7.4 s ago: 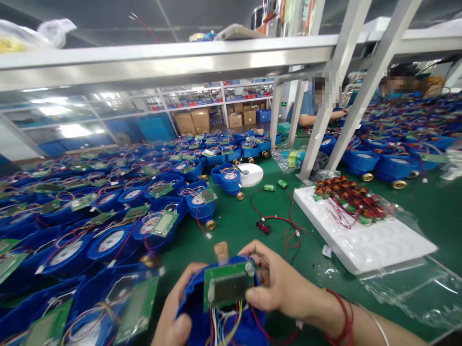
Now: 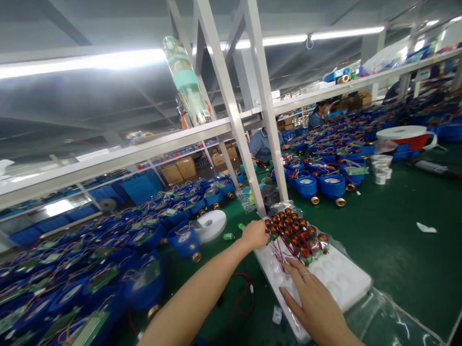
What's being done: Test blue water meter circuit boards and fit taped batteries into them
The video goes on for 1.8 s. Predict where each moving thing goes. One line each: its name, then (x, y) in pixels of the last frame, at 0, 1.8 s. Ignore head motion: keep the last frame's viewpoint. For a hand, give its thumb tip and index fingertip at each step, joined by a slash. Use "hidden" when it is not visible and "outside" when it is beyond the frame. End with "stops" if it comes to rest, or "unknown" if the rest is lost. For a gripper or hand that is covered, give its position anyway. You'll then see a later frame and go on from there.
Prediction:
white tape roll: (210, 225) (216, 202)
right hand: (284, 288)/(282, 264) (218, 224)/(215, 198)

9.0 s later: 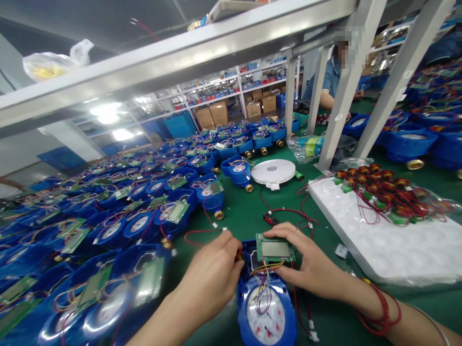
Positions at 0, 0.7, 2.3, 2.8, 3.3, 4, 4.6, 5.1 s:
blue water meter with circuit board: (264, 296) (267, 294) (252, 268) (367, 270) outside outside outside hidden
blue water meter with circuit board: (408, 144) (408, 144) (408, 144) (408, 144) (408, 144) (416, 134) (385, 132) (368, 112)
green battery with red lead: (240, 256) (241, 258) (232, 259) (361, 233) outside outside outside hidden
right hand: (277, 268)/(266, 238) (280, 267)/(264, 239) (281, 295)/(276, 233) unknown

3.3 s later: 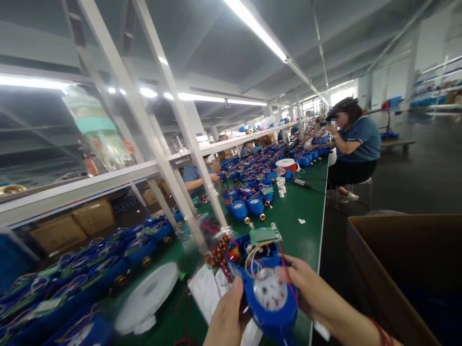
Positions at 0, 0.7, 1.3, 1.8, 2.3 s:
blue water meter with circuit board: (265, 284) (276, 212) (269, 206) hidden hidden
blue water meter with circuit board: (240, 210) (238, 205) (229, 206) (218, 196) (226, 185)
green battery with red lead: (234, 254) (262, 225) (255, 222) hidden hidden
left hand: (240, 269)/(257, 275) (249, 210)/(245, 203) (236, 206)/(231, 203) (228, 199)/(225, 197) (236, 193)/(236, 193)
right hand: (275, 268)/(261, 258) (283, 228)/(279, 234) (275, 221)/(270, 226) unknown

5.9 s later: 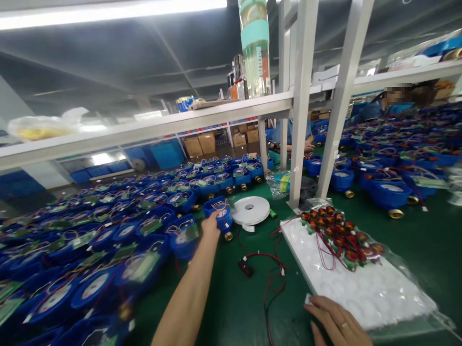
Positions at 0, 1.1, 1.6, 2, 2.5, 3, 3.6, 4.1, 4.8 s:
blue water meter with circuit board: (219, 215) (195, 340) stops
red and black test cable with battery holder: (273, 263) (269, 267) (267, 273) (269, 272) (267, 273) stops
left hand: (215, 208)/(215, 210) outside unknown
right hand: (318, 321)/(307, 306) outside outside outside outside outside outside outside (233, 326)/(235, 338)

